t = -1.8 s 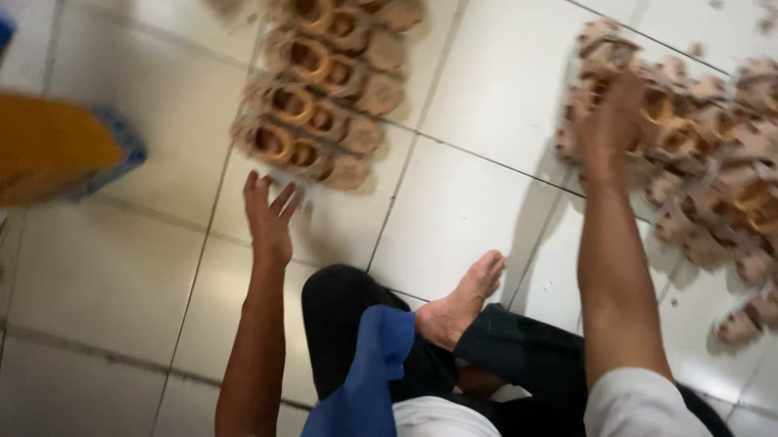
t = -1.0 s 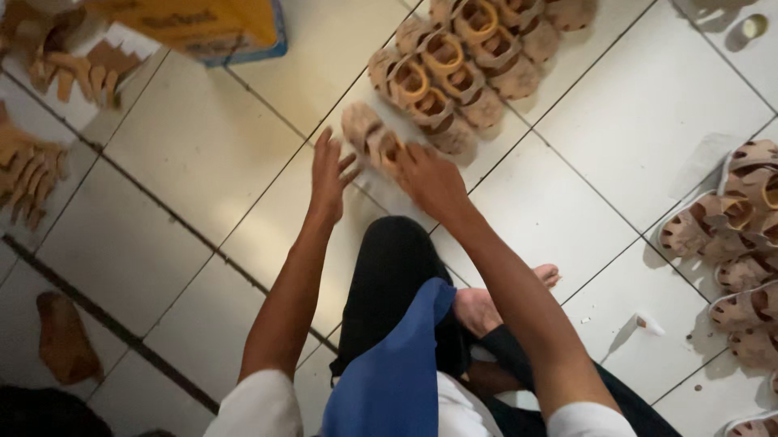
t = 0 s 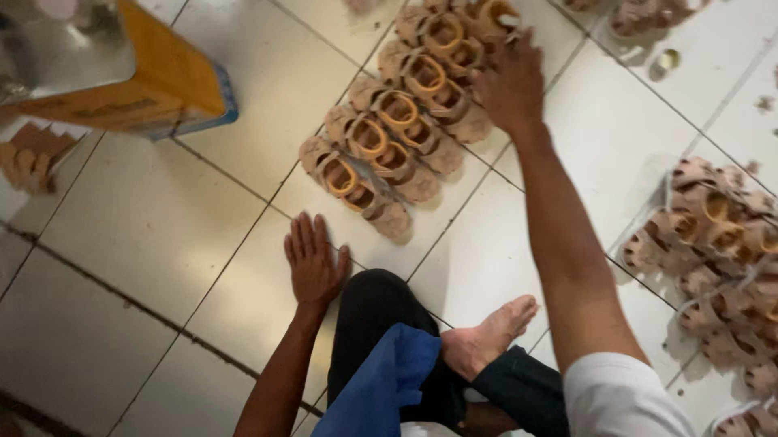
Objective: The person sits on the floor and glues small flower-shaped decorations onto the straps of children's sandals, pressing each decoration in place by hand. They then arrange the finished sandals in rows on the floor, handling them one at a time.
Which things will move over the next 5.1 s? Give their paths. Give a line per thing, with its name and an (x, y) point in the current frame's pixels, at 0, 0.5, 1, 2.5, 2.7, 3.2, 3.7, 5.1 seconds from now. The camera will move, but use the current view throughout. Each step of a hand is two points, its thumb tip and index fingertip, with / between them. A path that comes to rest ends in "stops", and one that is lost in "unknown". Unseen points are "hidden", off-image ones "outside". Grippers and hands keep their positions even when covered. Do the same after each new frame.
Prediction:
nested pair of tan sandals: hidden hidden hidden (616, 188) (457, 243) (333, 236) (331, 208) (334, 223)
left hand: (344, 247)/(316, 217) (355, 237)/(326, 207) (366, 220)/(339, 189) (303, 269)/(300, 218) (324, 236)/(317, 210) (312, 185)/(302, 176) (294, 184)/(305, 173) (273, 215)/(271, 204)
right hand: (476, 72)/(506, 22) (430, 129)/(441, 80) (381, 185)/(378, 137) (582, 186)/(601, 170) (468, 230)/(471, 205) (385, 237)/(389, 191) (373, 222)/(384, 191) (353, 224)/(348, 204)

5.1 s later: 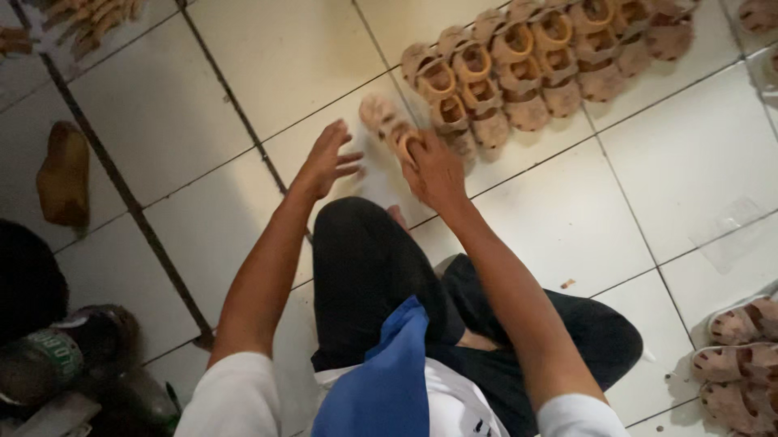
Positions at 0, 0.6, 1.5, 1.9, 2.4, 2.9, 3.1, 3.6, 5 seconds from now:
nested pair of tan sandals: (391, 131) (398, 127) (403, 120) stops
nested pair of tan sandals: hidden hidden (697, 336) (601, 180) (388, 125) (331, 121) (302, 105) (300, 113) (371, 140)
nested pair of tan sandals: hidden hidden hidden hidden hidden hidden (730, 371) (699, 355) (378, 143)
left hand: (344, 124)/(342, 120) (355, 134)/(360, 109) (227, 99)/(232, 80) (308, 118)/(311, 115) (363, 129)/(354, 116) (293, 107)/(297, 114) (275, 91)/(275, 99) (332, 94)/(324, 81) (390, 123)/(378, 116)
right hand: (408, 167)/(414, 146) (390, 183)/(410, 156) (675, 322)/(700, 331) (582, 213)/(602, 193) (401, 174)/(407, 143) (402, 201)/(421, 179) (601, 267)/(628, 264) (626, 337)/(675, 360) (415, 204)/(427, 167)

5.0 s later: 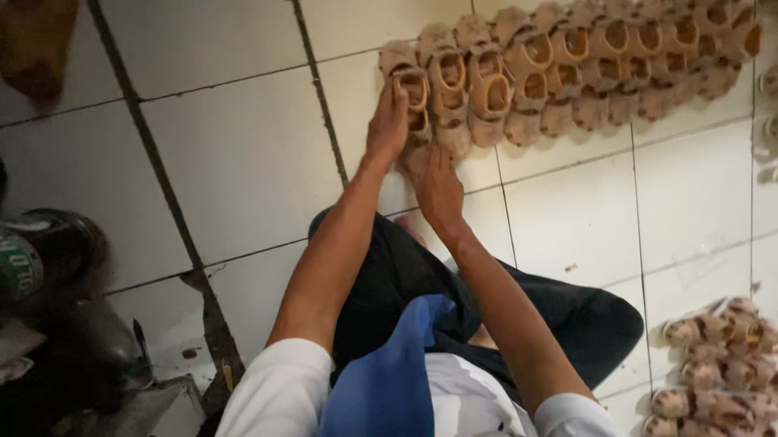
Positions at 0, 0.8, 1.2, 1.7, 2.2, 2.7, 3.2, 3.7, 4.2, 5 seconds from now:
nested pair of tan sandals: (410, 103) (337, 92) (430, 116) stops
nested pair of tan sandals: hidden (645, 308) (649, 300) (658, 239) (661, 151) (681, 160) stops
nested pair of tan sandals: hidden hidden hidden hidden hidden (696, 333) (704, 324) (666, 167) (663, 165) (715, 184)
left hand: (403, 88)/(387, 77) (286, 54)/(265, 19) (416, 188)/(407, 147) (399, 221)/(404, 169) (394, 247)/(413, 181) (367, 208)/(386, 139) (383, 219)/(403, 151) (432, 192)/(432, 151) (531, 150)/(529, 119) (403, 122)/(397, 106)
right hand: (408, 177)/(429, 143) (560, 208)/(593, 197) (628, 295)/(666, 313) (609, 242)/(629, 236) (603, 150)/(616, 134) (636, 311)/(680, 327) (636, 300)/(667, 310) (549, 174)/(576, 153) (524, 196)/(572, 189) (612, 330)/(645, 346)

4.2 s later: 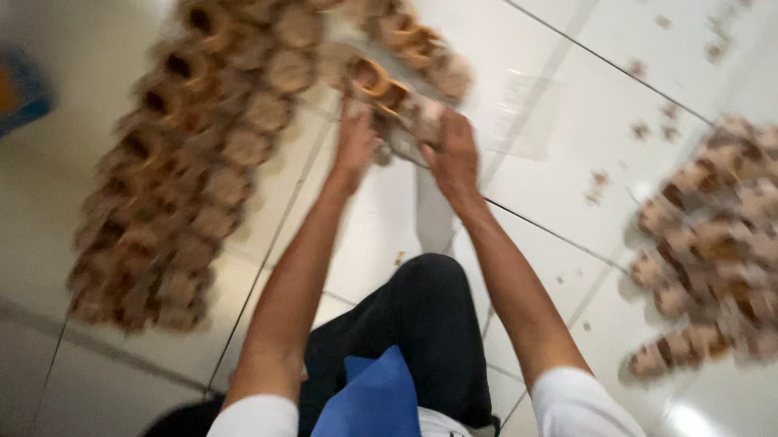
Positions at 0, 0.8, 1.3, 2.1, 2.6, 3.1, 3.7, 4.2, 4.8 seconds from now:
nested pair of tan sandals: (387, 95) (413, 94) stops
nested pair of tan sandals: hidden (673, 178) (568, 211) (402, 115) (382, 126) stops
nested pair of tan sandals: hidden hidden hidden hidden (653, 326) (647, 299) (395, 158) (372, 160) (360, 163)
small white glue bottle: (511, 282) (511, 282) (511, 282) (511, 282) (511, 282) (511, 282) hidden hidden (504, 262)
left hand: (376, 113)/(357, 84) (267, 201)/(264, 184) (376, 165)/(376, 156) (375, 128)/(351, 90) (239, 149)/(251, 144) (253, 184)/(251, 158) (323, 187)/(326, 179) (342, 145)/(349, 135) (247, 187)/(261, 179)
right hand: (420, 143)/(446, 100) (638, 158)/(688, 144) (496, 178)/(505, 136) (427, 159)/(454, 120) (613, 258)/(648, 253) (602, 294)/(635, 297) (418, 161)/(415, 130) (425, 189)/(436, 153) (496, 249)/(503, 228)

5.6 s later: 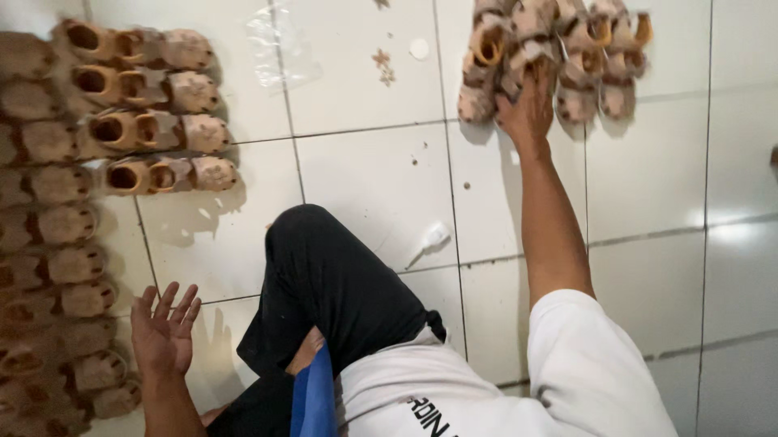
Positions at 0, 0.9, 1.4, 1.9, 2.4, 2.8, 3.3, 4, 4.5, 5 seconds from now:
nested pair of tan sandals: (528, 58) (170, 214) (182, 209) (164, 214) stops
nested pair of tan sandals: (484, 61) hidden hidden (513, 28) (444, 35) (185, 259) (189, 243) (169, 253) stops
nested pair of tan sandals: (580, 67) (580, 67) (580, 67) (580, 67) (580, 67) (580, 67) (580, 67) (580, 67) (577, 61) (455, 108)
left hand: (136, 302)/(153, 288) (233, 236)/(242, 229) (228, 210)/(233, 195) (154, 286)/(173, 270) (196, 311)/(195, 289) (211, 282)/(219, 267) (250, 222)/(227, 207) (99, 330)/(119, 332) (98, 357)/(103, 355) (183, 309)/(181, 304)
right hand: (498, 93)/(528, 67) (283, 192)/(250, 165) (296, 191)/(291, 165) (464, 72)/(507, 43) (443, 72)/(457, 47) (273, 211)/(240, 193) (314, 213)/(307, 187) (483, 90)/(529, 55) (560, 83)/(604, 50) (443, 82)/(455, 43)

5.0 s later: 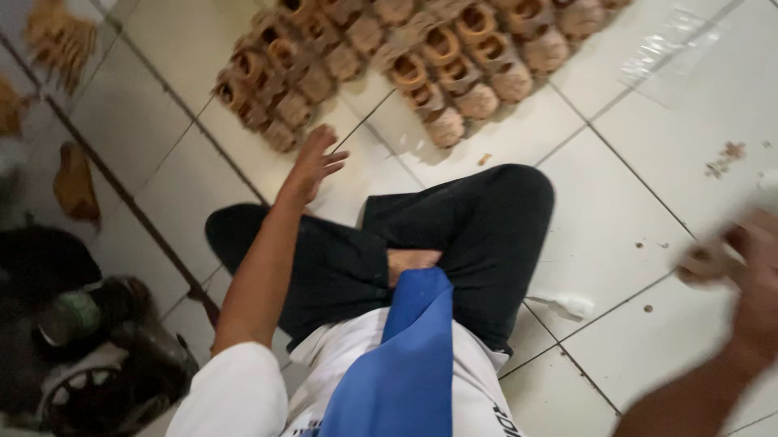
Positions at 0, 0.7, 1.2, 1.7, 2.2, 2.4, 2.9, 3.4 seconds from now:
nested pair of tan sandals: (729, 249) (412, 125) (410, 124) (379, 115) (381, 123) (394, 122) stops
nested pair of tan sandals: outside outside outside outside outside outside (515, 113) (378, 139)
left hand: (330, 127)/(327, 123) (431, 117)/(427, 113) (435, 122)/(432, 95) (329, 104)/(341, 102) (309, 125)/(313, 122) (334, 138)/(335, 128) (371, 142)/(373, 138) (409, 112)/(409, 108)
right hand: (701, 217)/(760, 204) (475, 178)/(500, 137) (460, 161)/(477, 135) (553, 164)/(584, 153) outside outside (555, 150)/(572, 132) (456, 157)/(468, 120)

